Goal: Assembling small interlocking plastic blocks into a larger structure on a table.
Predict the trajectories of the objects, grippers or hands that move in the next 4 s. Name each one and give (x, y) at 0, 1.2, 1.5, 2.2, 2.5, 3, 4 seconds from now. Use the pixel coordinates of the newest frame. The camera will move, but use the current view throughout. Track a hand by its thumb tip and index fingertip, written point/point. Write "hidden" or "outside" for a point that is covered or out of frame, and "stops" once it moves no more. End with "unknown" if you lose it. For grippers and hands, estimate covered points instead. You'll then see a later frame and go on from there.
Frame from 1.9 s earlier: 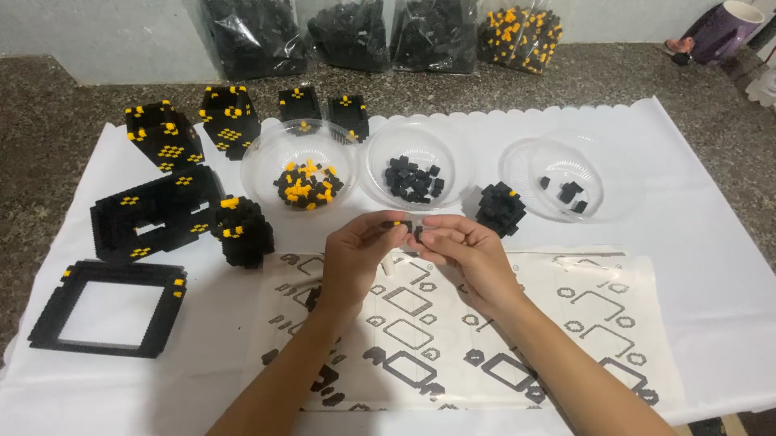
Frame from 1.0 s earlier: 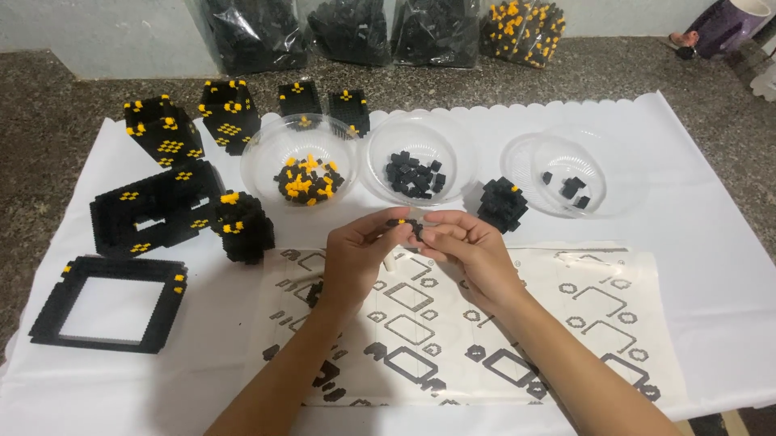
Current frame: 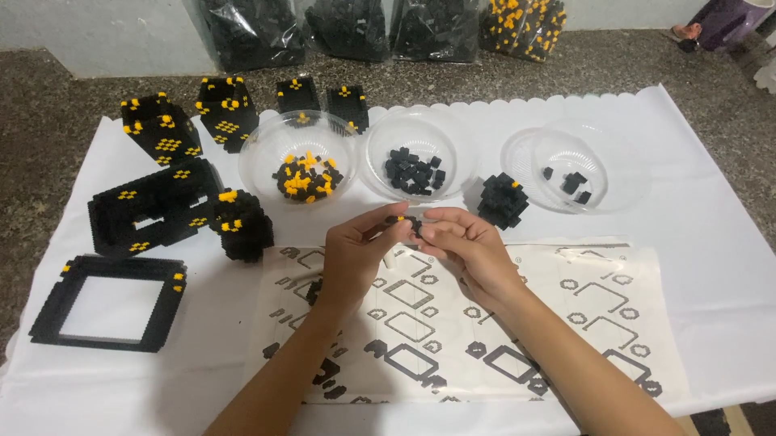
small black and yellow block assembly: (406, 222) (405, 222) (406, 223) (420, 236) (428, 256) (434, 263) (442, 285)
left hand: (408, 231)/(402, 208) (408, 227)/(405, 208) (406, 228)/(404, 209) (418, 241)/(413, 221) (434, 262)/(430, 246) (435, 266)/(436, 253) (393, 269)/(397, 244)
right hand: (427, 233)/(422, 214) (427, 235)/(423, 215) (426, 236)/(422, 215) (432, 241)/(424, 222) (439, 269)/(435, 246) (441, 274)/(437, 260) (452, 310)/(456, 281)

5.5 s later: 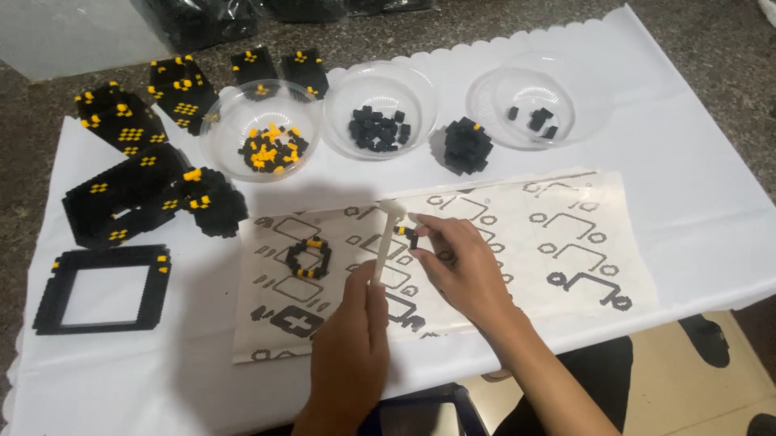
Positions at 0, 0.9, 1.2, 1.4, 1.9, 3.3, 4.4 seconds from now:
small black and yellow block assembly: (407, 234) (407, 227) (399, 222) (398, 230) (395, 250) (398, 267) (403, 264)
small white plastic mallet: (386, 239) (386, 231) (385, 229) (379, 247) (347, 275) (391, 283) (409, 277)
left hand: (375, 291)/(382, 269) (374, 275)/(374, 241) (372, 273)/(374, 242) (368, 295)/(368, 269) (335, 339)/(336, 307) (374, 341)/(372, 300) (366, 340)/(382, 293)
right hand: (416, 251)/(413, 219) (414, 252)/(416, 220) (411, 255)/(419, 215) (399, 266)/(399, 227) (409, 277)/(388, 269) (411, 279)/(407, 237) (413, 279)/(408, 233)

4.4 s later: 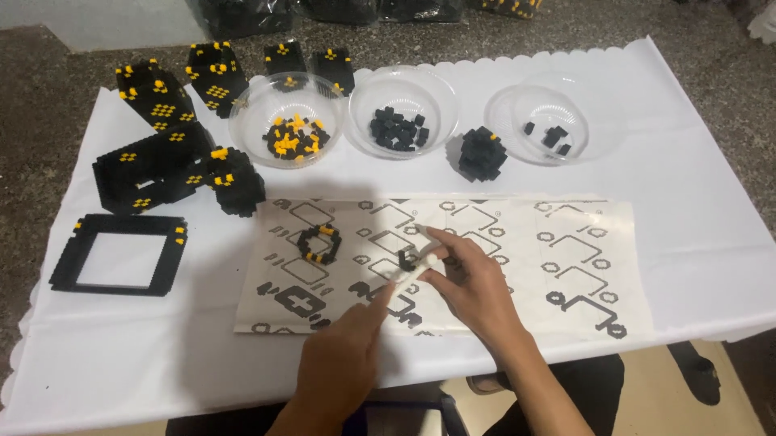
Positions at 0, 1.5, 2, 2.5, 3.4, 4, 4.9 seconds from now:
small black and yellow block assembly: (411, 258) (389, 231) (410, 186) (410, 190) (411, 184) (238, 128) (197, 130)
small white plastic mallet: (415, 272) hidden (415, 224) (415, 224) (415, 224) (415, 224) hidden
left hand: (368, 328)/(388, 284) (394, 181)/(401, 167) (419, 208)/(416, 167) (412, 195)/(407, 180) (424, 205)/(416, 166) (265, 137)/(248, 112) (210, 126)/(192, 122)
right hand: (419, 274)/(419, 229) (405, 235)/(397, 204) (418, 193)/(411, 147) (422, 198)/(416, 181) (429, 190)/(421, 163) (408, 186)/(403, 174) (299, 151)/(289, 138)

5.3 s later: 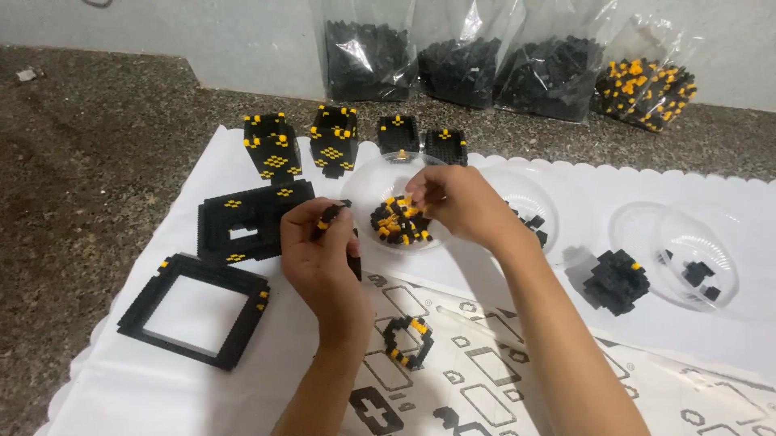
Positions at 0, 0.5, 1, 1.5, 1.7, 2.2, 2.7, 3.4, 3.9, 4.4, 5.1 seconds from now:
small black and yellow block assembly: (332, 214) (335, 215) (334, 215) (334, 214) (334, 214) (335, 214) (335, 215) (336, 215) (338, 217) (492, 285) (528, 310)
tiny yellow block: hidden hidden hidden hidden hidden hidden hidden hidden hidden (610, 297) (594, 294)
left hand: (345, 211)/(329, 202) (349, 211)/(334, 203) (348, 213)/(334, 203) (348, 211)/(335, 203) (348, 210)/(335, 202) (349, 211)/(334, 203) (349, 210)/(332, 202) (351, 211)/(336, 203) (350, 219)/(334, 209) (508, 294)/(507, 276) (543, 333)/(540, 306)
right hand: (427, 215)/(414, 203) (411, 223)/(400, 211) (415, 212)/(400, 199) (416, 221)/(404, 204) (427, 225)/(411, 211) (409, 210)/(401, 209) (407, 208)/(400, 207) (411, 229)/(398, 220) (410, 202)/(415, 203) (616, 307)/(611, 271) (603, 304)/(591, 282)

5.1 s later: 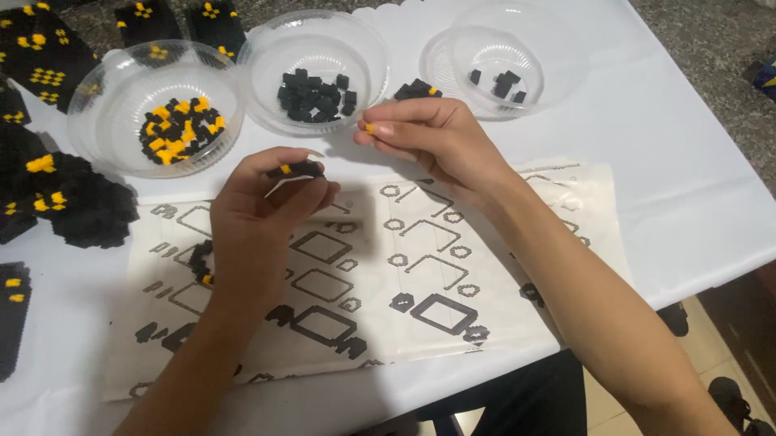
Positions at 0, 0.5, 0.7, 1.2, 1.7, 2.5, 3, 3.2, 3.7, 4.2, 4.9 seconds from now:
small black and yellow block assembly: (295, 170) (296, 174) (303, 173) (308, 179) (308, 181) (319, 184) stops
tiny yellow block: (370, 127) (350, 148) (349, 158) (350, 167) (379, 128) (392, 109) (405, 97) stops
left hand: (322, 189)/(307, 160) (315, 185)/(300, 161) (316, 185)/(302, 150) (321, 189)/(309, 152) (324, 190)/(314, 159) (330, 192)/(324, 169) (330, 194)/(327, 168) stops
right hand: (378, 134)/(366, 116) (358, 151)/(346, 146) (355, 161)/(345, 151) (356, 175)/(342, 158) (386, 136)/(372, 120) (399, 114)/(387, 100) (409, 102)/(398, 90) (409, 103)/(398, 91) stops

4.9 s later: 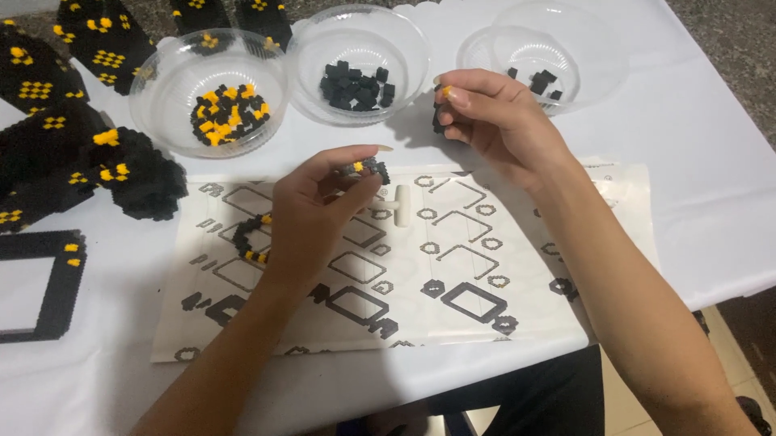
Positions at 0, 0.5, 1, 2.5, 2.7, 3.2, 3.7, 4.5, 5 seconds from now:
small black and yellow block assembly: (365, 168) (368, 171) (369, 172) (355, 161) (358, 162) (353, 159) (358, 162) (359, 164) (371, 184)
tiny yellow block: (446, 91) (444, 94) (442, 96) (407, 135) (395, 144) (384, 163) (384, 168) (384, 169) (398, 195)
left hand: (376, 180)/(376, 153) (380, 182)/(376, 156) (380, 182)/(377, 157) (362, 166)/(362, 145) (368, 172)/(360, 151) (361, 165)/(357, 148) (368, 168)/(362, 155) (371, 170)/(363, 158) (383, 192)/(375, 161)
right hand: (451, 98)/(441, 85) (450, 100)/(440, 87) (448, 103)/(439, 89) (413, 143)/(407, 126) (400, 153)/(392, 139) (393, 175)/(382, 148) (389, 177)/(381, 148) (389, 178)/(380, 152) (391, 183)/(376, 159)

